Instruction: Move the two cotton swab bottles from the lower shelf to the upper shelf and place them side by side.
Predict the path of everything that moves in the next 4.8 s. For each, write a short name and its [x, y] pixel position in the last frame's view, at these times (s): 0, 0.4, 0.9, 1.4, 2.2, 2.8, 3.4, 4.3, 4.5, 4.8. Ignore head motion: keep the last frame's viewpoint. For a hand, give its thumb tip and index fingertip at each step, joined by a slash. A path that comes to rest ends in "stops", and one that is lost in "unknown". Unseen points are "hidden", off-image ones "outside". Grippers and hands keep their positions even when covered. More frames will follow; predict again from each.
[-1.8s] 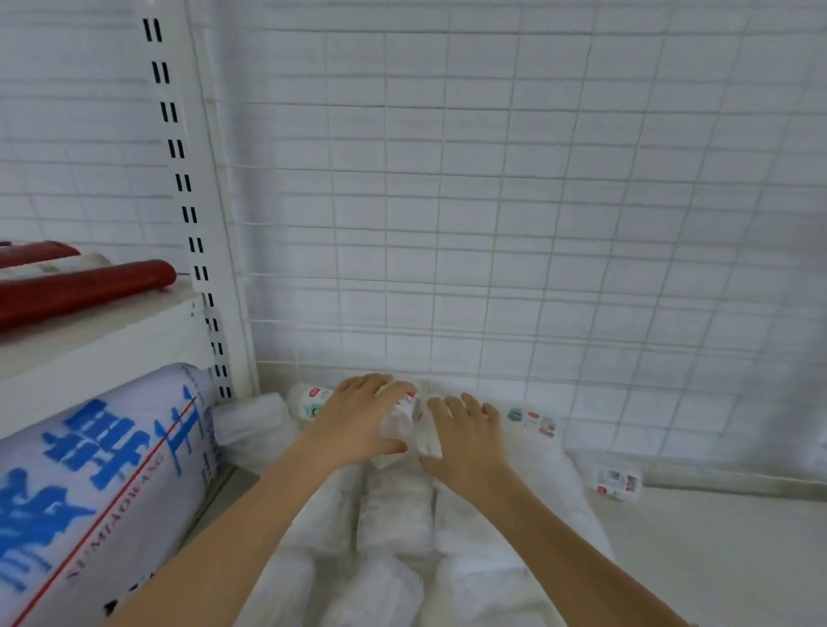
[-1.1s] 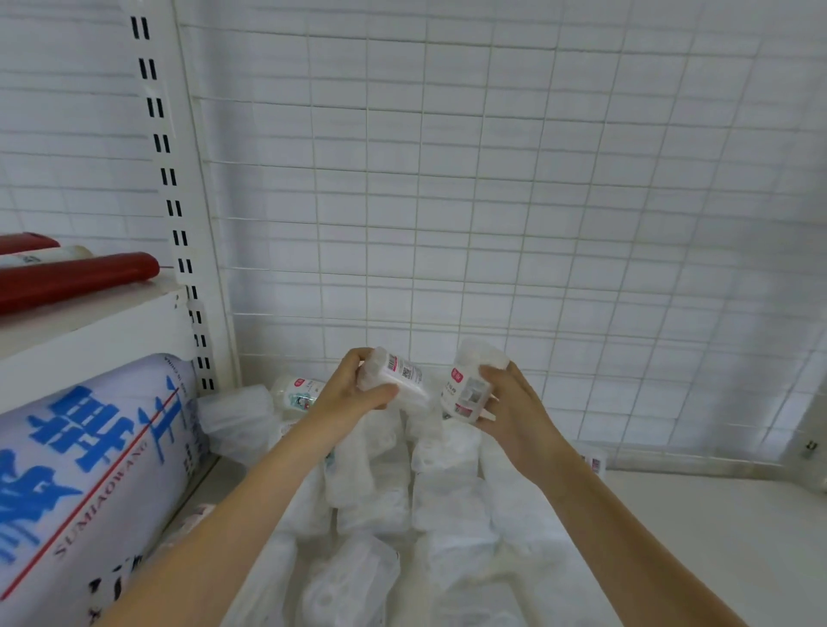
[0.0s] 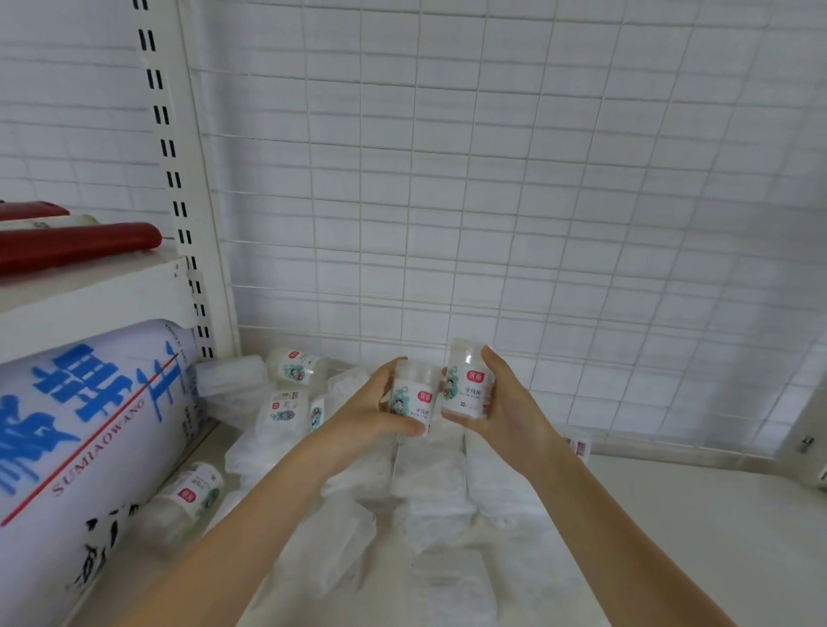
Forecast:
clear cotton swab bottle: [413, 394] [405, 416] [575, 497] outside outside outside outside outside stops
clear cotton swab bottle: [469, 379] [462, 417] [705, 553] hidden hidden outside outside outside outside outside
left hand: [427, 434]/[418, 359] [418, 386]/[425, 390] [586, 444]/[607, 464] unknown
right hand: [481, 353]/[449, 354] [467, 387]/[448, 382] [741, 517]/[689, 506] unknown

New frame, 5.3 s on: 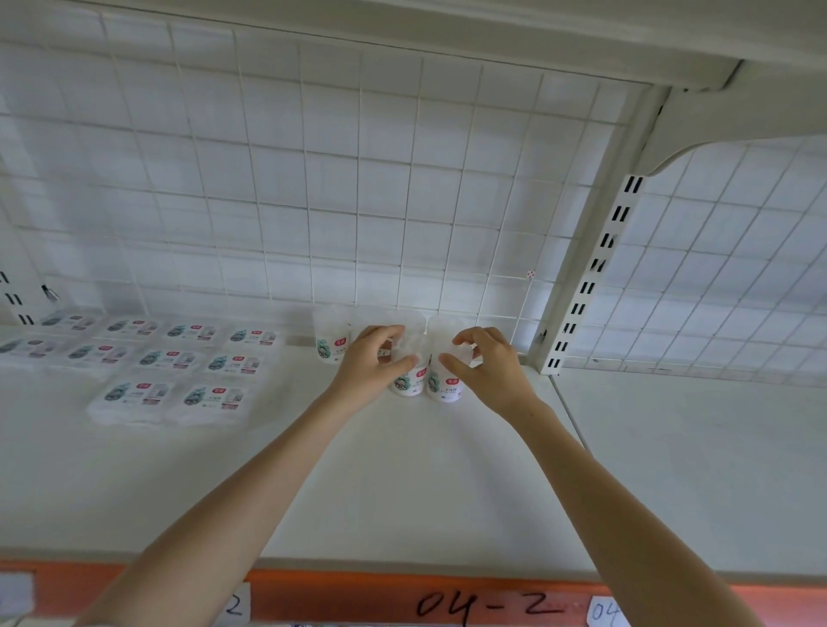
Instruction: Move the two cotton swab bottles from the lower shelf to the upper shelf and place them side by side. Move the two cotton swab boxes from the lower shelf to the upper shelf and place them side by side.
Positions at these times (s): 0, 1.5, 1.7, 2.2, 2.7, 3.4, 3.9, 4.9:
left hand: [414, 357]/[403, 326] outside/[237, 609] outside unknown
right hand: [442, 357]/[454, 342] outside outside unknown

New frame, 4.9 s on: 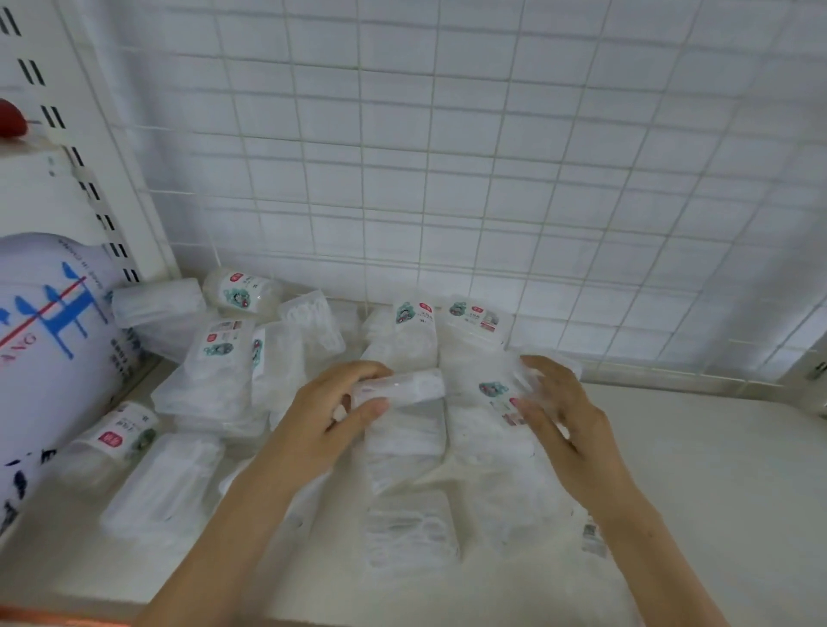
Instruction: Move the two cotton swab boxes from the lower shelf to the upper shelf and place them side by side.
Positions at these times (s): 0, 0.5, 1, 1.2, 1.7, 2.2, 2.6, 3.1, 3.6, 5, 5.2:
clear cotton swab box: [398, 388] [396, 392] [401, 398] [401, 409] [410, 424] [418, 417] [419, 415] [811, 604] outside outside outside
clear cotton swab box: [501, 392] [500, 417] [487, 418] [481, 422] [489, 413] [501, 377] [521, 384] outside hidden outside outside
left hand: [389, 396]/[395, 375] [405, 404]/[383, 366] [419, 429]/[380, 373] [436, 420]/[377, 349] [410, 468]/[411, 406] [461, 446]/[409, 407] [419, 453]/[426, 377] outside/[809, 540] unknown
right hand: [518, 403]/[513, 362] [473, 453]/[489, 361] [480, 448]/[469, 379] [471, 447]/[460, 387] [481, 439]/[472, 379] [482, 401]/[491, 341] [498, 407]/[518, 339] outside unknown

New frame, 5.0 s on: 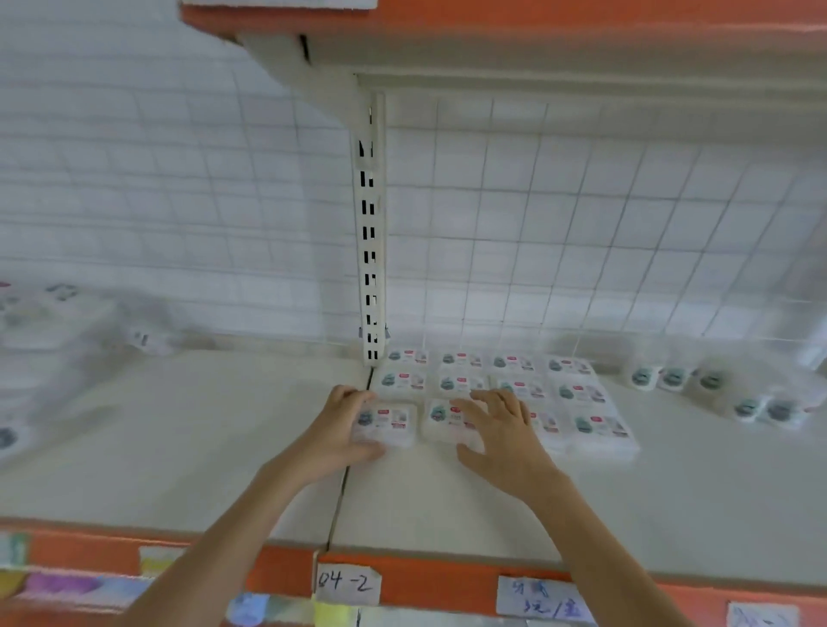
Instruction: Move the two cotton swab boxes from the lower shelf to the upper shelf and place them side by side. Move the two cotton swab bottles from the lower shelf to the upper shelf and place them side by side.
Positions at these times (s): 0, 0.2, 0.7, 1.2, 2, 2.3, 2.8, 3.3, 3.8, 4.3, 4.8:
clear cotton swab box: [384, 423] [393, 421] [399, 419] [400, 418] [400, 411] stops
left hand: [387, 447]/[377, 394] [396, 444]/[384, 405] [409, 440]/[387, 400] [408, 439]/[398, 396] [397, 427]/[381, 385] [416, 479]/[410, 442] outside unknown
right hand: [456, 436]/[452, 391] [466, 443]/[462, 414] [474, 445]/[468, 414] [469, 434]/[469, 412] [462, 435]/[470, 392] [507, 492]/[509, 463] outside outside outside outside outside

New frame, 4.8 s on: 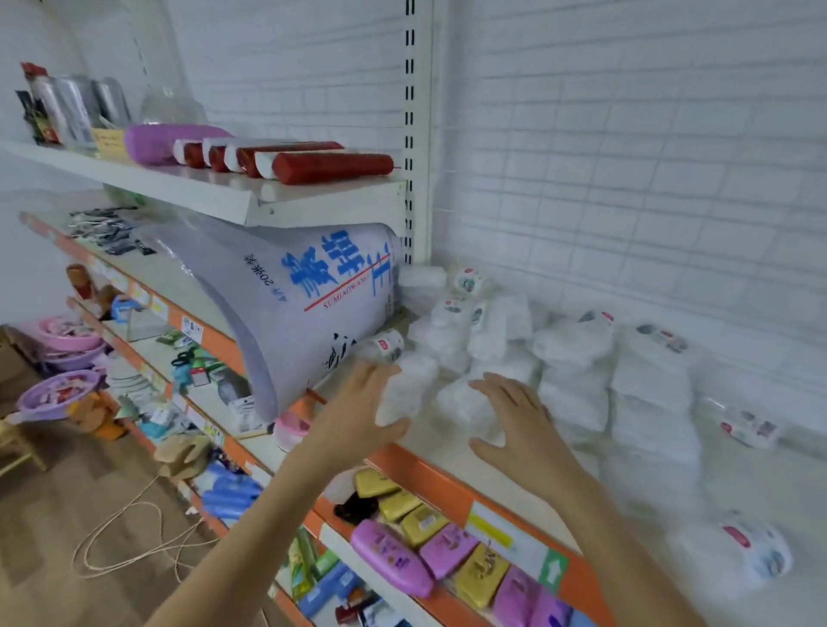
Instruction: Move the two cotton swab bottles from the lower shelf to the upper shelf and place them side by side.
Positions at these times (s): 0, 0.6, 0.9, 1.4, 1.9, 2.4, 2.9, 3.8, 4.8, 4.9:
clear cotton swab box: [407, 384] [407, 369] [416, 375] [417, 379] [421, 378] [461, 389] outside hidden hidden hidden
clear cotton swab box: [465, 401] [478, 388] [484, 404] [480, 400] [487, 407] [534, 448] outside hidden hidden hidden
left hand: [411, 419]/[401, 366] [399, 349]/[405, 361] [405, 353]/[408, 364] [416, 398]/[427, 361] [423, 404]/[429, 360] [447, 419]/[472, 362] outside unknown
right hand: [467, 437]/[466, 379] [489, 362]/[485, 350] [500, 377]/[497, 375] [445, 391]/[487, 374] [463, 417]/[491, 377] [503, 456]/[551, 415] outside unknown

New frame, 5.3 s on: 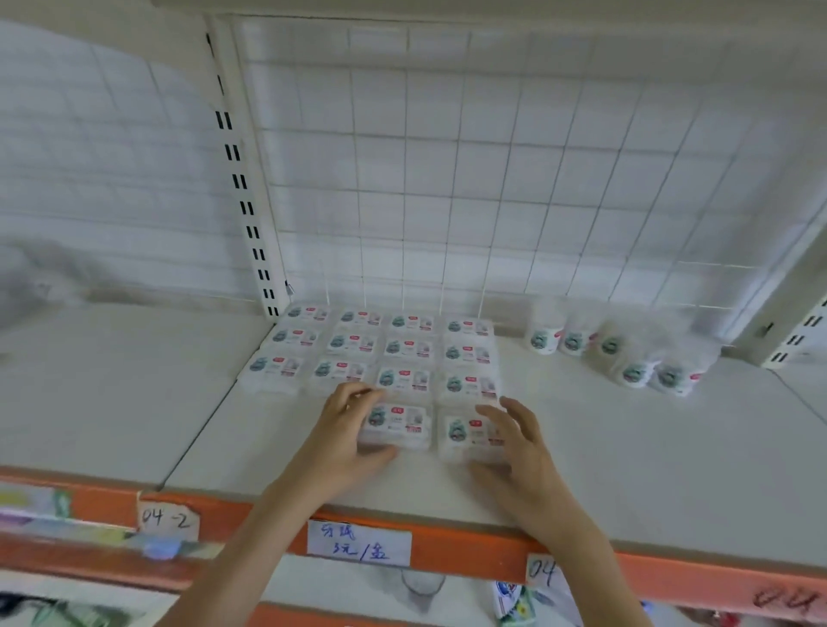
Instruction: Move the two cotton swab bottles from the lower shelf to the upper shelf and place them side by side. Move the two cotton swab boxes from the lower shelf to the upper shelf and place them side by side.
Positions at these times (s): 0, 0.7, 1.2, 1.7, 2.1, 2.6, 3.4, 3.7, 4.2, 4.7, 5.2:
left hand: [407, 449]/[389, 387] [397, 446]/[381, 382] [399, 446]/[377, 374] [347, 443]/[341, 404] outside outside outside outside outside outside outside
right hand: [468, 462]/[475, 406] [470, 458]/[474, 419] [469, 458]/[476, 415] [463, 484]/[470, 449] outside outside outside outside outside outside outside

